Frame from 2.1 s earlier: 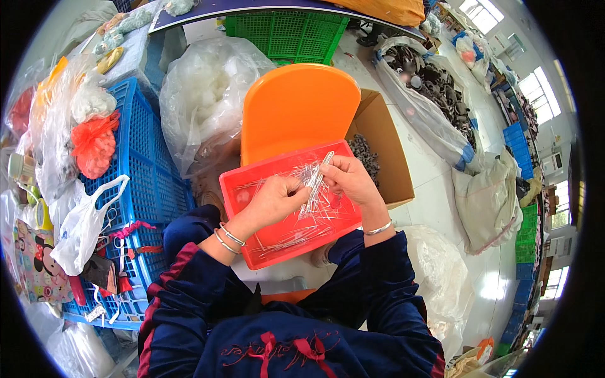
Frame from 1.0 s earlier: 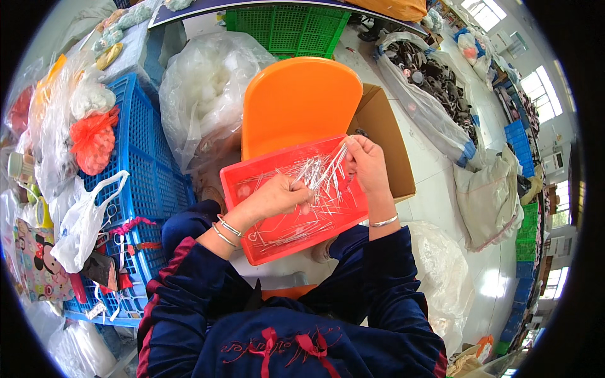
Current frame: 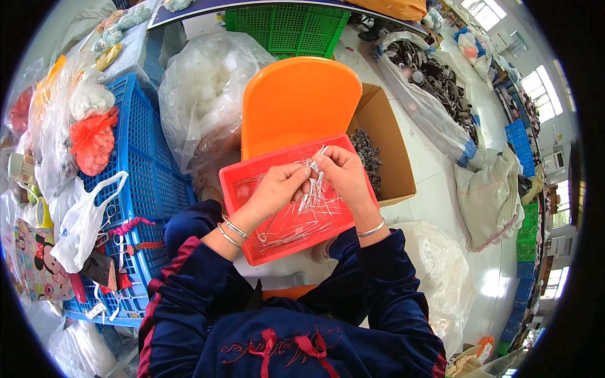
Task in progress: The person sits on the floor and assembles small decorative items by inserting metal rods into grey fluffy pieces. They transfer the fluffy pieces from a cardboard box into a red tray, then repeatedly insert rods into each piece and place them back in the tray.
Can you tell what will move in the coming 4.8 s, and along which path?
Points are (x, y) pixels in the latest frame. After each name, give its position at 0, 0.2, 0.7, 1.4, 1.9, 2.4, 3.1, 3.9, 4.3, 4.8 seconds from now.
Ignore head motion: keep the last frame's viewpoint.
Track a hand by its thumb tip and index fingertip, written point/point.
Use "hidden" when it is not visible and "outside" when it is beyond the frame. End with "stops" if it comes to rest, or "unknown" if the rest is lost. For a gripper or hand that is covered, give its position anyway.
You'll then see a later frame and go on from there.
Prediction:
left hand: (308, 168)/(311, 184) (307, 170)/(311, 185) (307, 169)/(310, 186) (309, 178)/(312, 188) (301, 171)/(308, 181) (305, 163)/(314, 159) (309, 179)/(314, 192) (314, 192)/(320, 204) (316, 196)/(322, 210) (307, 174)/(320, 195)
right hand: (317, 159)/(316, 163) (317, 156)/(316, 141) (312, 159)/(308, 149) (343, 142)/(336, 149) (288, 205)/(284, 197) (310, 162)/(313, 177) (324, 147)/(312, 164) (340, 147)/(333, 160) (348, 142)/(343, 157) (320, 160)/(314, 171)

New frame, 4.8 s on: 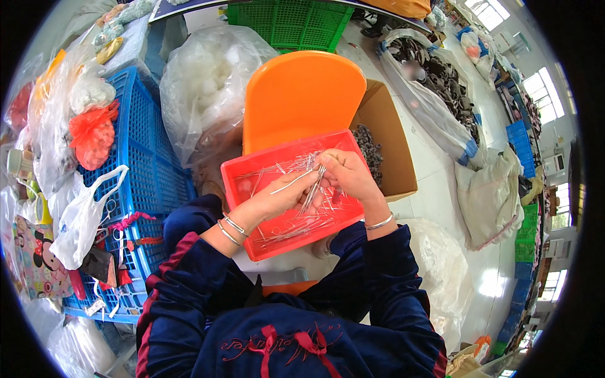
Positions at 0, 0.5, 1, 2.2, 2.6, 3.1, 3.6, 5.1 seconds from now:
bunch of thin metal rods: (313, 184) (316, 184) (318, 177) (311, 175) (312, 174) (314, 174) (317, 170) (313, 178)
left hand: (310, 169)/(323, 191) (317, 179)/(323, 191) (312, 175)/(316, 189) (316, 173)/(313, 181) (310, 160)/(311, 173) (312, 163)/(315, 179) (315, 169)/(320, 185) (280, 178)/(277, 176)
right hand: (324, 155)/(317, 166) (322, 158)/(316, 170) (321, 166)/(314, 159) (323, 155)/(320, 157) (326, 151)/(319, 153) (328, 153)/(316, 160) (324, 150)/(325, 168) (378, 149)/(374, 156)

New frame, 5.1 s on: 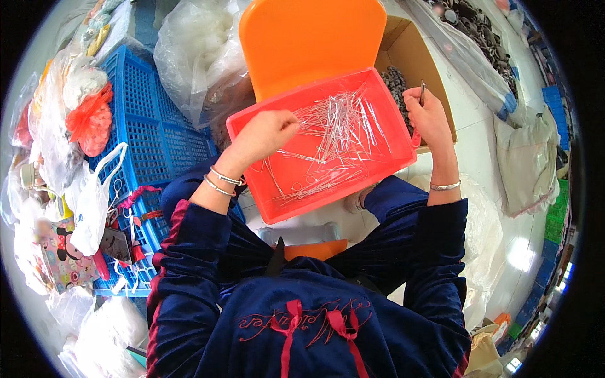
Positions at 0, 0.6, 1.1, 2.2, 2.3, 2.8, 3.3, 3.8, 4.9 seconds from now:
bunch of thin metal rods: (337, 126) (337, 126) (337, 126) (361, 156) (356, 162) (351, 161) stops
red-handled metal tool: (419, 118) (417, 122) (416, 99) (394, 114) (396, 115) (428, 133) (349, 151) (462, 120) (443, 160)
left hand: (295, 128)/(293, 126) (307, 175)/(303, 173) (305, 125)/(302, 107) (350, 155)/(355, 142) (354, 159)/(357, 148) (343, 133)/(344, 124) (355, 176)/(349, 180) (322, 172)/(326, 169) (369, 148)/(373, 137)
right hand: (409, 91)/(406, 99) (408, 92)/(401, 104) (397, 97)/(404, 103) (388, 118)/(393, 119) (388, 119)/(393, 118) (427, 103)/(418, 109) (345, 128)/(327, 135) (467, 96)/(454, 99) (444, 143)/(433, 148)

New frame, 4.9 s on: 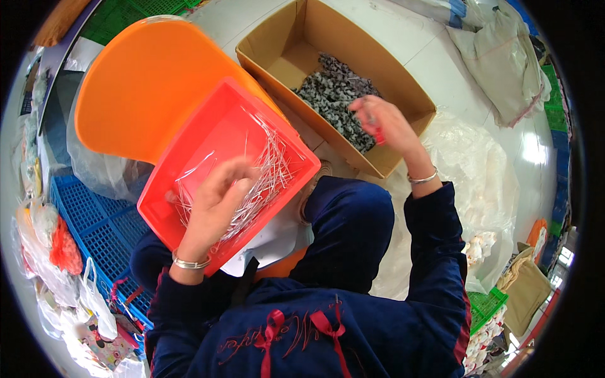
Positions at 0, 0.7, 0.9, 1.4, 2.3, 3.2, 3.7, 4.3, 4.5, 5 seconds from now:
red-handled metal tool: (374, 126) (165, 183) (161, 183) hidden hidden hidden hidden hidden hidden hidden
large bunch of grey fluffy pieces: (336, 102) (336, 102) (320, 105) (323, 92) (156, 106) (199, 186) (189, 188) (210, 176) stops
large bunch of grey fluffy pieces: hidden hidden hidden hidden hidden hidden hidden (329, 98) (344, 129) (320, 108)
left hand: (245, 182)/(250, 163) (133, 160)/(161, 160) (126, 162)/(157, 167) (183, 174)/(195, 174) (260, 199)/(262, 186) (253, 202)/(249, 178) (247, 206)/(242, 174) (230, 215)/(232, 193) (229, 216)/(231, 198) (230, 220)/(228, 214)
right hand: (366, 105)/(357, 115) (330, 97)/(347, 83) (317, 133)/(329, 111) (343, 114)/(344, 102) (236, 108)/(203, 73) (227, 176)/(202, 170) (213, 183)/(198, 148) (358, 112)/(378, 106) (345, 116)/(372, 112) (340, 115)/(334, 102)

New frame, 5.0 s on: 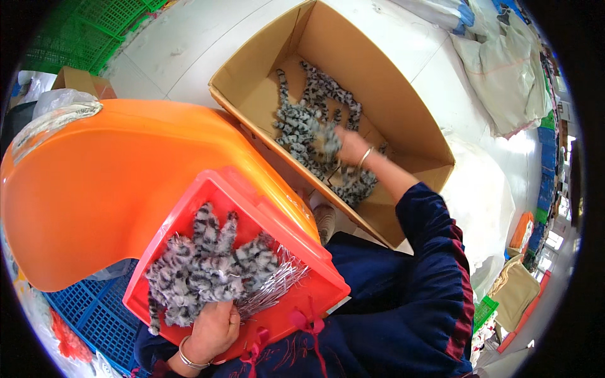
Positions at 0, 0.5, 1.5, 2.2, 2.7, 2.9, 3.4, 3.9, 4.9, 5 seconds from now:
large bunch of grey fluffy pieces: (317, 137) (287, 122) (327, 111) (191, 235) (200, 233) (200, 233) hidden hidden hidden hidden
small bunch of grey fluffy pieces: hidden hidden hidden hidden hidden hidden (342, 162) (319, 174) (294, 145) (295, 128)
left hand: (234, 312)/(231, 306) (239, 330)/(241, 311) (243, 305)/(244, 277) (246, 302)/(247, 276) (244, 303)/(242, 280) (239, 310)/(238, 284) (228, 312)/(230, 288) (225, 311)/(229, 291) (226, 322)/(229, 301) (225, 322)/(228, 303)
right hand: (341, 148)/(334, 131) (283, 147)/(285, 112) (336, 181)/(309, 134) (218, 278)/(170, 273) (196, 328)/(144, 288) (285, 124)/(280, 97) (353, 147)/(367, 152) (326, 183)/(320, 172) (307, 155)/(304, 142) (308, 137)/(305, 126)

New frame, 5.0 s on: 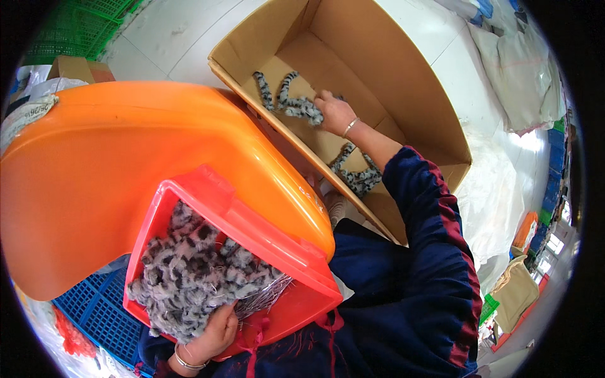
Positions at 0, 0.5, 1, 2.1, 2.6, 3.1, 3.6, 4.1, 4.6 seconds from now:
small bunch of grey fluffy pieces: (306, 110) (290, 107) (300, 106) (354, 119) (183, 234) (191, 240) hidden hidden hidden
few grey fluffy pieces: (357, 177) (357, 177) (357, 177) (357, 177) (357, 177) (357, 177) (357, 177) (365, 164) (365, 175)
left hand: (229, 317)/(232, 297) (236, 323)/(236, 308) (234, 322)/(235, 313) (236, 304)/(241, 278) (244, 306)/(245, 281) (201, 296)/(183, 265) (197, 296)/(187, 266) (183, 292)/(179, 264) (187, 300)/(184, 269)
right hand: (320, 120)/(317, 107) (304, 108)/(295, 103) (313, 106)/(302, 99) (360, 130)/(351, 112) (229, 250)/(181, 236) (243, 274)/(182, 235) (386, 106)/(385, 92) (368, 155)/(372, 144) (365, 179)/(365, 172)

